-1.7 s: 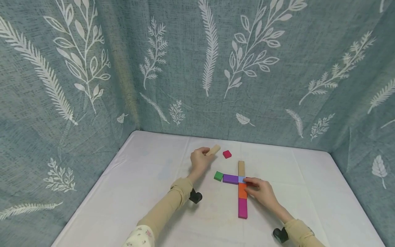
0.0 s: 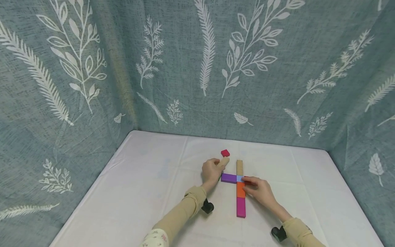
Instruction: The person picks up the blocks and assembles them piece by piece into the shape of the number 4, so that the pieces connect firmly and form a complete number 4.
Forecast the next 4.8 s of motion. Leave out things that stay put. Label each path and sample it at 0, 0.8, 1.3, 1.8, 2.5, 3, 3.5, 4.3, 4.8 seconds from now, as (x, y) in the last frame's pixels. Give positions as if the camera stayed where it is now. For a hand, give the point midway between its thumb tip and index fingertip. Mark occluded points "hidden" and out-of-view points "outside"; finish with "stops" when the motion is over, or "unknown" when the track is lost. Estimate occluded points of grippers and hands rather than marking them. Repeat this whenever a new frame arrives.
left hand: (213, 162) (213, 165) (213, 165) (213, 165) (211, 159) (211, 150) (212, 141) (214, 150) (216, 152)

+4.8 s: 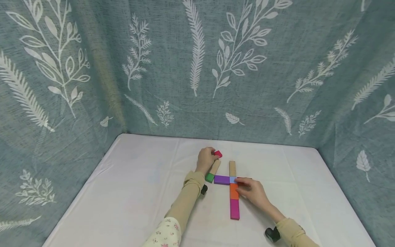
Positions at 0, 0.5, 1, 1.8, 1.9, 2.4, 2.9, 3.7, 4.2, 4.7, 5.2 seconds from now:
small red square block: (218, 154) (217, 154) (215, 150) (218, 143) (220, 143) (221, 149) (220, 156) stops
left hand: (209, 153) (208, 153) (207, 149) (210, 142) (211, 142) (212, 147) (212, 154) stops

